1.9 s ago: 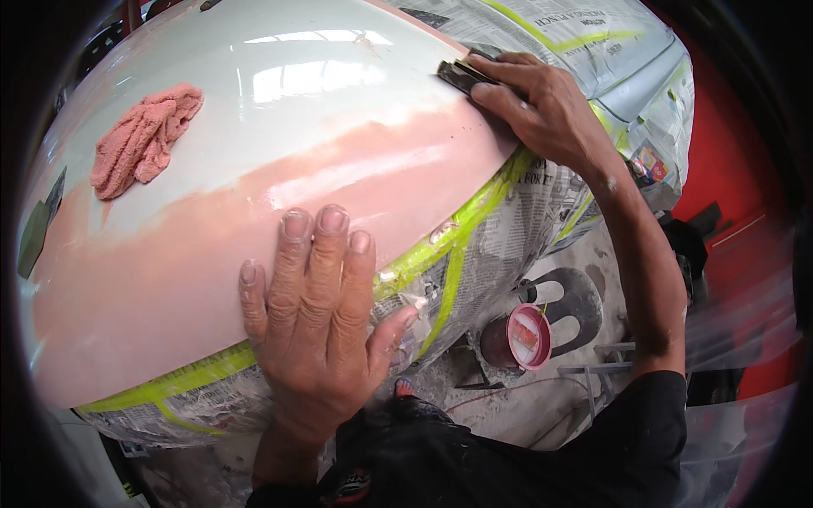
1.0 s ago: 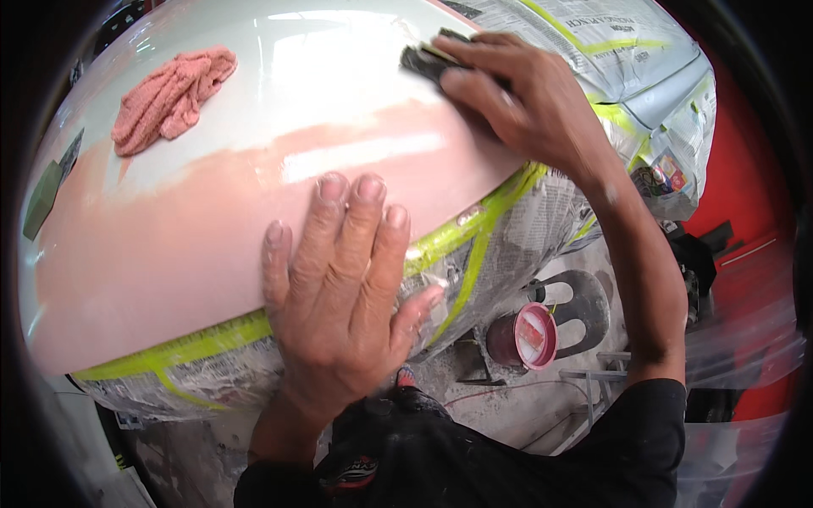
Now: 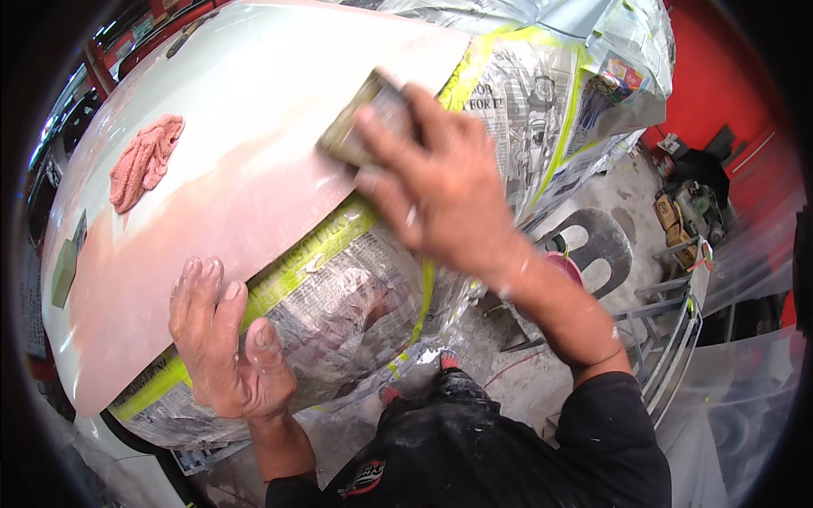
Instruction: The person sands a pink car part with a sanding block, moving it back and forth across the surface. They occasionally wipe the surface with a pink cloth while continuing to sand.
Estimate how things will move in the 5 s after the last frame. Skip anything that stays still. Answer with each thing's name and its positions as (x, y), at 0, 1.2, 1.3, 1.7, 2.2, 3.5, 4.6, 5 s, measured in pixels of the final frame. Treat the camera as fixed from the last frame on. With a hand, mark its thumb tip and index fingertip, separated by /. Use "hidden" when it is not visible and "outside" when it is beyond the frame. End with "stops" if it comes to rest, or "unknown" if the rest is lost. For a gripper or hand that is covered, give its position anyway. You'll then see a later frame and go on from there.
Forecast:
black sanding block with sandpaper: (372, 124) (433, 60) (417, 32) (414, 33) (417, 63) (368, 37) (349, 56) (381, 44)
left hand: (261, 319)/(234, 283) (279, 264)/(252, 234) (281, 260)/(254, 231) (287, 262)/(257, 230) (275, 268)/(248, 238) (291, 271)/(261, 240) (290, 266)/(260, 235) (285, 265)/(256, 237)
right hand: (380, 156)/(378, 103) (440, 73)/(426, 41) (427, 50)/(420, 28) (427, 52)/(419, 28) (427, 74)/(409, 46) (369, 50)/(361, 30) (358, 71)/(353, 42) (386, 61)/(377, 38)

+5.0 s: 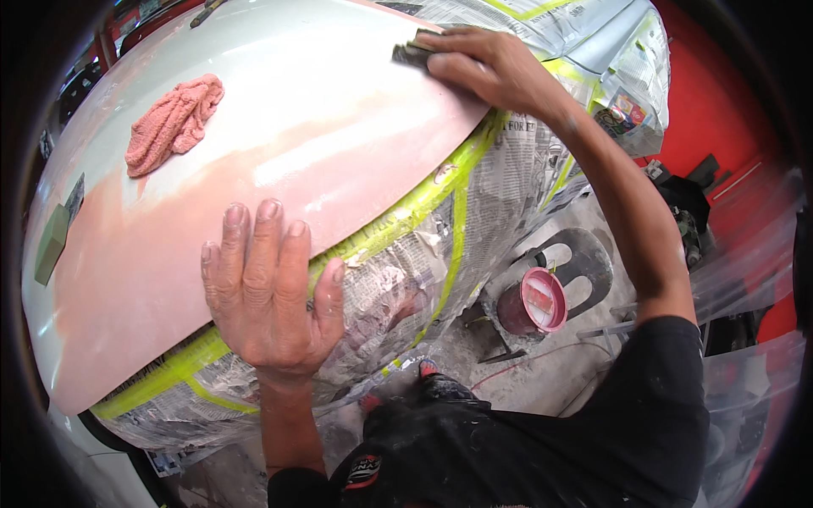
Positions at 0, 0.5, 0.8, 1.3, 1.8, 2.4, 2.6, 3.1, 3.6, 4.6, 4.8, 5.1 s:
black sanding block with sandpaper: (422, 53) (438, 54) (446, 48) (506, 21) (621, 137) (548, 88) (516, 90) (459, 53) (468, 65) (469, 62) (483, 85) (456, 71)
pink cloth: (173, 124) (173, 124) (173, 124) (173, 124) (430, 38) (356, 135) (204, 135) (208, 143) (202, 147) (206, 140) (197, 148) (195, 145)
left hand: (321, 259)/(292, 227) (309, 267)/(285, 232) (320, 265)/(289, 233) (206, 207)/(171, 140) (445, 48)/(411, 36) (357, 149)/(333, 102) (206, 152)/(190, 117) (196, 171)/(183, 128) (187, 176)/(179, 130) (189, 168)/(177, 123) (187, 172)/(170, 131) (195, 166)/(181, 127)
right hand: (427, 71)/(415, 47) (452, 77)/(440, 53) (459, 62)/(449, 44) (515, 23)/(498, 11) (626, 141)/(618, 108) (552, 107)/(538, 70) (529, 126)/(508, 84) (478, 69)/(461, 48) (480, 75)/(462, 52) (477, 76)/(461, 51) (490, 93)/(471, 66) (470, 81)/(453, 58)

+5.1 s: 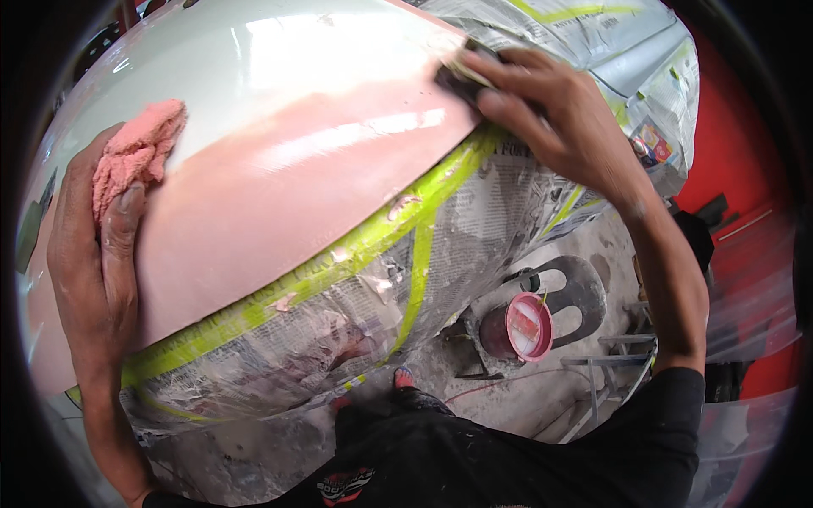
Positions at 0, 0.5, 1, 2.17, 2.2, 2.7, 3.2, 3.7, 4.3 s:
black sanding block with sandpaper: (473, 77) (461, 48) (459, 51) (450, 82) (462, 95) (459, 45) (432, 111) (442, 50) (428, 42)
pink cloth: (137, 152) (153, 143) (156, 141) (138, 154) (140, 150) (154, 139) (148, 153) (152, 146) (153, 141)
left hand: (135, 178)/(131, 128) (138, 176)/(133, 122) (140, 172)/(138, 118) (140, 174)/(132, 123) (140, 174)/(131, 122) (147, 170)/(145, 113) stops
right hand: (487, 92)/(472, 60) (469, 65)/(459, 36) (467, 73)/(457, 40) (466, 95)/(457, 62) (469, 105)/(458, 68) (464, 70)/(460, 43) (438, 122)/(429, 76) (443, 77)/(449, 52) (425, 72)/(434, 42)

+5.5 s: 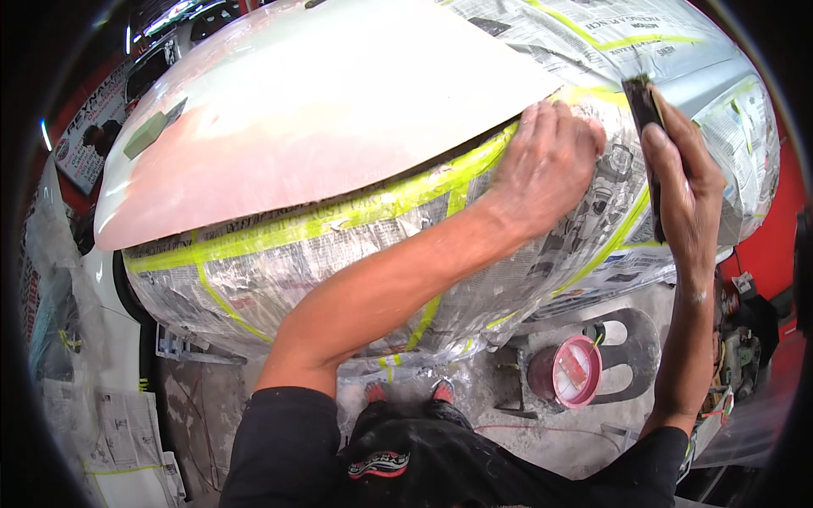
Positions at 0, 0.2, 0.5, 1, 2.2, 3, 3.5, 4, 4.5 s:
black sanding block with sandpaper: (649, 142) (611, 149) (512, 131) (459, 98) (494, 98) (467, 75) (454, 67) (472, 80) (466, 62)
pink cloth: (594, 133) (532, 166) (255, 102) (239, 113) (238, 114) (246, 108) stops
left hand: (580, 154)/(575, 132) (516, 188)/(507, 145) (257, 114)/(249, 80) (233, 118)/(237, 96) (230, 119)/(233, 96) (240, 114)/(248, 89) stops
right hand: (650, 129)/(646, 94) (612, 154)/(612, 108) (519, 183)/(510, 130) (458, 132)/(460, 94) (492, 112)/(494, 79) (465, 97)/(475, 69) (452, 95)/(463, 68) (473, 96)/(482, 66) (457, 80)/(473, 63)

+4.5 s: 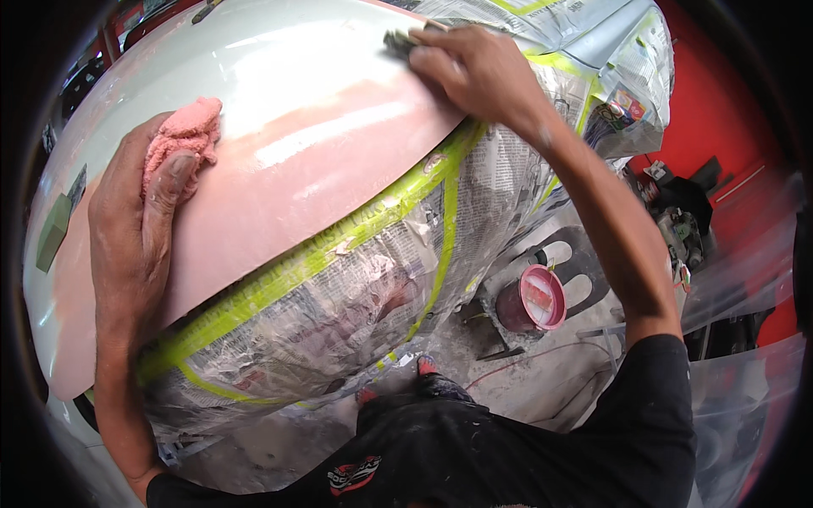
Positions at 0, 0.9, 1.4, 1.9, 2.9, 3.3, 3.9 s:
black sanding block with sandpaper: (413, 43) (597, 140) (533, 122) (449, 64) (449, 40) (418, 111) (331, 69)
pink cloth: (182, 144) (501, 71) (267, 100) (190, 116) (220, 103) (197, 112) (208, 99)
left hand: (183, 150)/(175, 120) (502, 83)/(473, 73) (306, 101)/(258, 66) (197, 119)/(177, 100) (217, 121)/(201, 91) (206, 122)/(191, 96) (226, 105)/(199, 103)
right hand: (412, 63)/(414, 43) (605, 135)/(599, 104) (534, 162)/(530, 117) (458, 91)/(446, 60) (453, 52)/(447, 30) (426, 148)/(408, 96) (355, 75)/(321, 53)

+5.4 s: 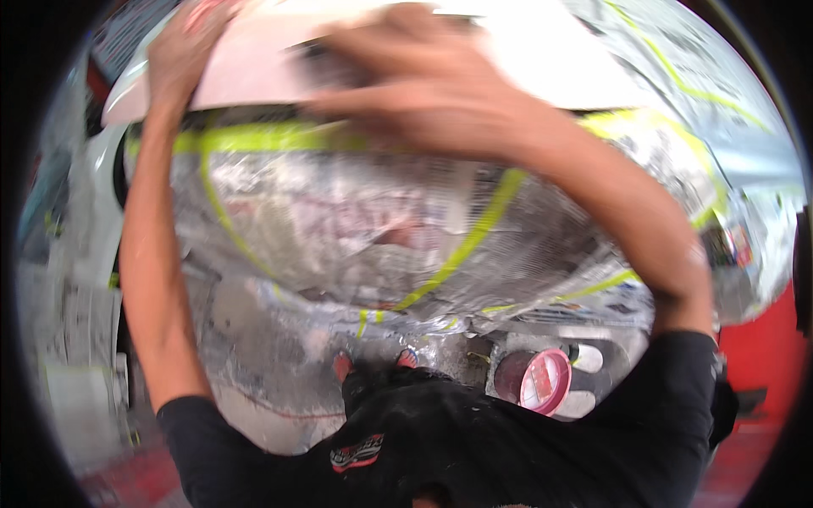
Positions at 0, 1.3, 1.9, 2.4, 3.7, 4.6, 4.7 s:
black sanding block with sandpaper: (349, 61) (541, 78) (492, 64) (478, 70) (217, 69) (454, 107) (336, 84)
pink cloth: (210, 11) (196, 20) (152, 48) hidden (166, 37) hidden hidden
left hand: (221, 9)/(212, 3) (211, 16)/(204, 11) (159, 50)/(159, 46) (156, 47)/(155, 52) (179, 32)/(164, 41) (149, 47)/(154, 43) (156, 45)/(160, 43)
right hand: (368, 122)/(318, 104) (542, 114)/(510, 76) (491, 96)/(450, 64) (482, 106)/(424, 78) (235, 116)/(206, 107) (455, 141)/(391, 118) (354, 125)/(297, 109)

